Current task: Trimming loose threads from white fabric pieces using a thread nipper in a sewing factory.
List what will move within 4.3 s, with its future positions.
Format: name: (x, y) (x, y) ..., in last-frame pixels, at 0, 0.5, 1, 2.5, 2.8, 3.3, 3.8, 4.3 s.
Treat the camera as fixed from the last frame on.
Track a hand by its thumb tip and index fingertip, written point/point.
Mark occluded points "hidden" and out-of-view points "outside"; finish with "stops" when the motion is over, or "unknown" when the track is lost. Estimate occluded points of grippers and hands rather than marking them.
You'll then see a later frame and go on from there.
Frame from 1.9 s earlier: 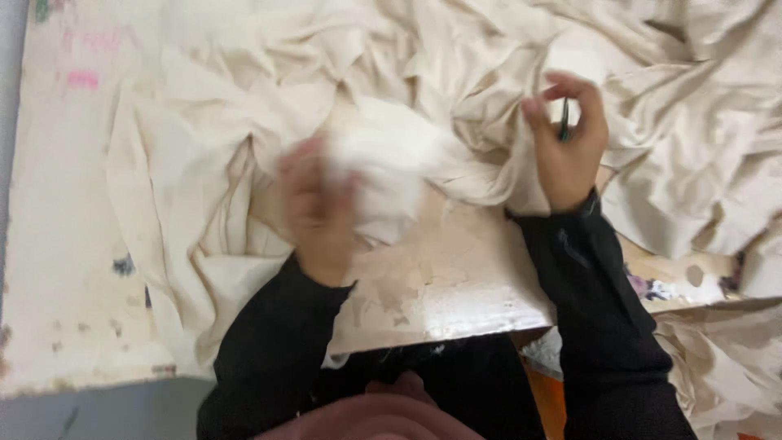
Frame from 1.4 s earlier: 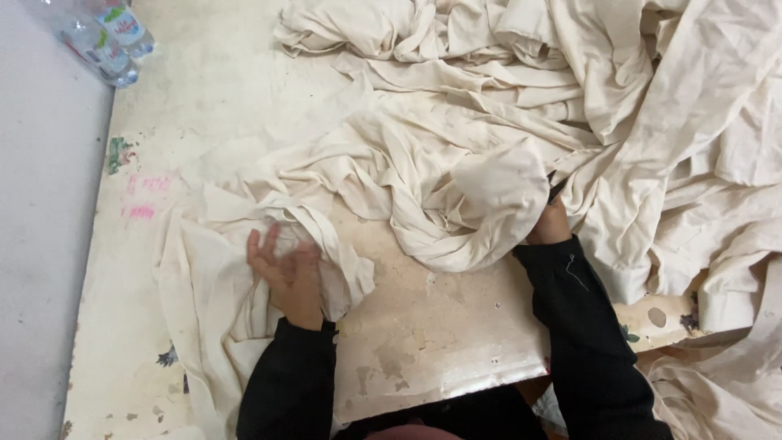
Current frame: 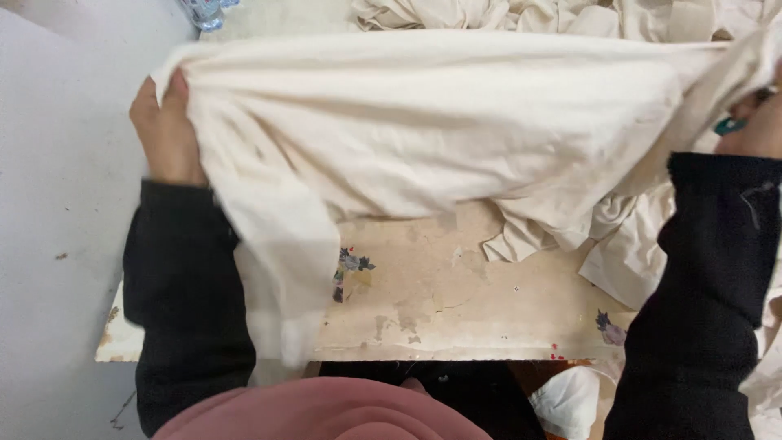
cream-white garment: (428, 128) (391, 61) (417, 276) (435, 179) (447, 176) (452, 179) stops
black thread nipper: (729, 125) hidden hidden (550, 143) (560, 137) (581, 160) (596, 152) (528, 135)
left hand: (182, 72)/(188, 61) outside (272, 248)/(275, 199) (454, 138)/(456, 140) (480, 147)/(475, 141) (487, 141)/(468, 150) (482, 135)/(470, 143) (478, 141)/(464, 151)

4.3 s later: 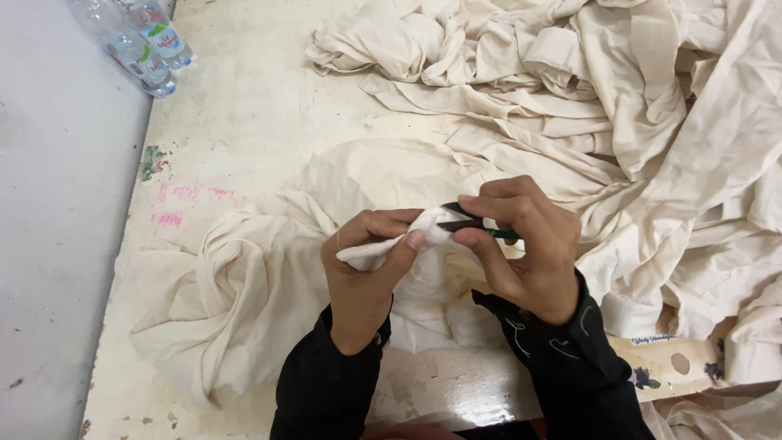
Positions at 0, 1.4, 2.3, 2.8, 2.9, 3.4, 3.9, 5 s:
cream-white garment: (415, 257) (416, 254) (411, 265) (415, 265) (410, 266) (398, 270) (409, 275) (419, 269)
black thread nipper: (474, 224) (472, 226) (469, 252) (455, 253) (488, 234) (437, 239) (460, 242) (525, 286)
left hand: (423, 232)/(411, 241) (413, 235)/(398, 243) (409, 225)/(435, 206) (392, 233)/(388, 178) (387, 233)/(384, 177) (367, 232)/(348, 171) (384, 235)/(353, 171) (427, 235)/(422, 231)
right hand: (453, 226)/(463, 197) (451, 220)/(453, 206) (442, 215)/(437, 218) (429, 221)/(426, 227) (463, 234)/(451, 240) (418, 242)/(423, 217) (401, 253)/(415, 206) (475, 341)/(475, 265)

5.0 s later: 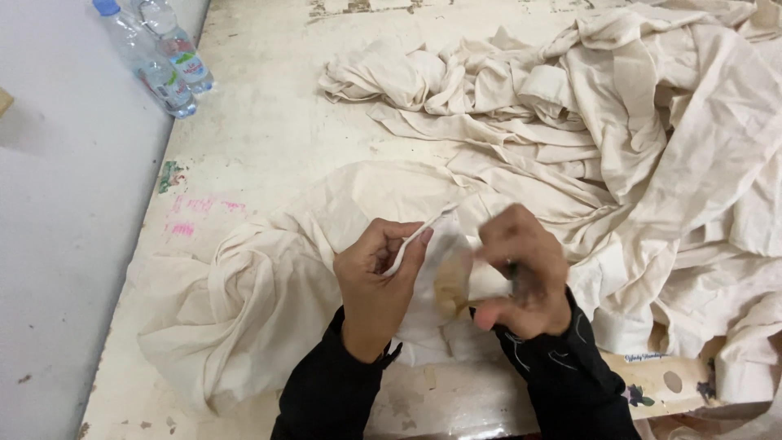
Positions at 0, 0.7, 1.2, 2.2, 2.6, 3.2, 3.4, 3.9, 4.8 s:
cream-white garment: (422, 269) (420, 276) (425, 268) (401, 257) (385, 252) (389, 255) (391, 256) (389, 257) (381, 268)
black thread nipper: (516, 276) (452, 236) (492, 212) (449, 257) (460, 224) (441, 242) (441, 241) (445, 267) (477, 252)
left hand: (429, 235)/(425, 231) (423, 240)/(426, 230) (444, 239)/(432, 223) (386, 201)/(401, 227) (352, 206)/(367, 236) (364, 213)/(378, 247) (368, 215)/(379, 250) (369, 212)/(380, 246) (374, 220)/(393, 222)
right hand: (472, 324)/(472, 260) (429, 238)/(430, 218) (451, 213)/(449, 208) (415, 241)/(413, 243) (438, 229)/(453, 207) (416, 240)/(423, 225) (416, 238)/(424, 223) (396, 271)/(415, 257) (421, 246)/(429, 224)

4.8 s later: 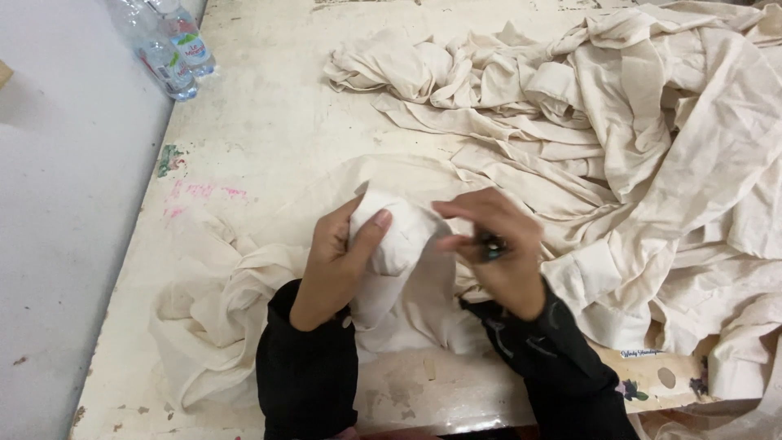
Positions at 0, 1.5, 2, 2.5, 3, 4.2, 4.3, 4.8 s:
cream-white garment: (393, 257) (412, 262) (432, 259) (420, 263) (426, 249) (444, 259) (448, 262) (440, 277)
black thread nipper: (490, 243) (489, 234) (522, 208) (528, 196) (534, 184) (518, 232) (520, 229) (587, 238)
left hand: (388, 209)/(406, 212) (410, 231)/(409, 252) (432, 247)/(411, 233) (438, 234)/(431, 210) (417, 221)/(410, 229) (443, 247)/(439, 250) (461, 243)/(450, 233) (461, 236)/(463, 243)
right hand: (434, 236)/(442, 215) (478, 235)/(476, 221) (480, 212)/(482, 201) (458, 209)/(442, 166) (491, 170)/(508, 158) (465, 220)/(483, 198) (467, 212)/(486, 201) (541, 212)/(535, 218)

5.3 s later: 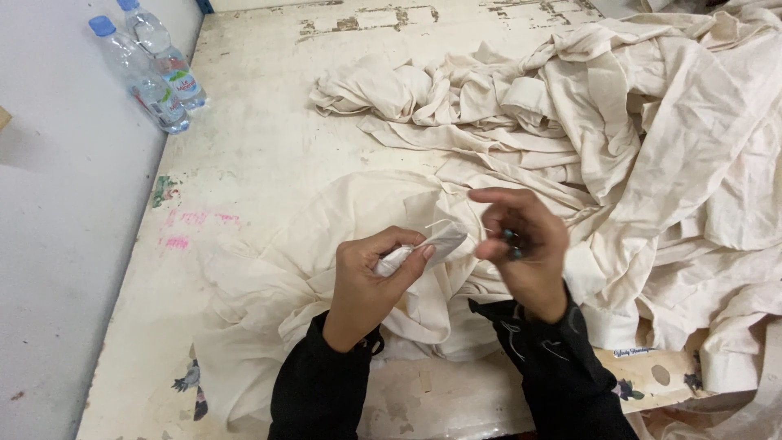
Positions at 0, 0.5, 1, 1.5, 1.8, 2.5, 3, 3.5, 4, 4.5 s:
cream-white garment: (422, 281) (417, 286) (417, 279) (404, 276) (403, 273) (408, 274) (383, 265) (399, 269) (409, 272) (398, 260)
black thread nipper: (512, 241) (561, 178) (509, 232) (464, 245) (444, 237) (455, 240) (481, 253) (443, 239) (468, 249) (528, 254)
left hand: (432, 242)/(435, 248) (433, 249)/(435, 251) (431, 246)/(423, 249) (411, 232)/(406, 237) (409, 239)/(407, 239) (420, 242)/(416, 249) (377, 219)/(375, 229) (399, 232)/(398, 241) (413, 236)/(409, 243) (377, 223)/(377, 233)
right hand: (470, 248)/(478, 199) (534, 145)/(541, 152) (469, 214)/(476, 190) (422, 276)/(436, 209) (422, 242)/(426, 217) (434, 255)/(443, 221) (469, 311)/(456, 248) (423, 240)/(425, 218) (438, 228)/(433, 237) (484, 240)/(470, 256)

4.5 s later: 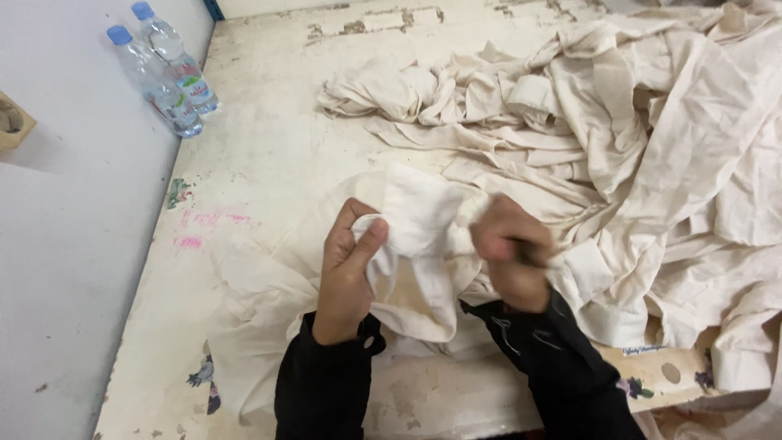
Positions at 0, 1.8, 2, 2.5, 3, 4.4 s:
cream-white garment: (401, 259) (424, 270) (432, 264) (407, 266) (409, 266) (387, 267)
black thread nipper: (528, 253) (520, 227) (537, 214) (494, 226) (500, 236) (431, 259)
left hand: (380, 223)/(380, 233) (423, 251)/(416, 252) (422, 248)/(413, 250) (386, 248)/(378, 245) (395, 254)/(388, 249) (398, 273)/(351, 188)
right hand: (485, 240)/(471, 255) (486, 235)/(479, 200) (497, 194)/(491, 205) (467, 229)/(479, 199) (471, 244)/(482, 209) (401, 242)/(398, 246)

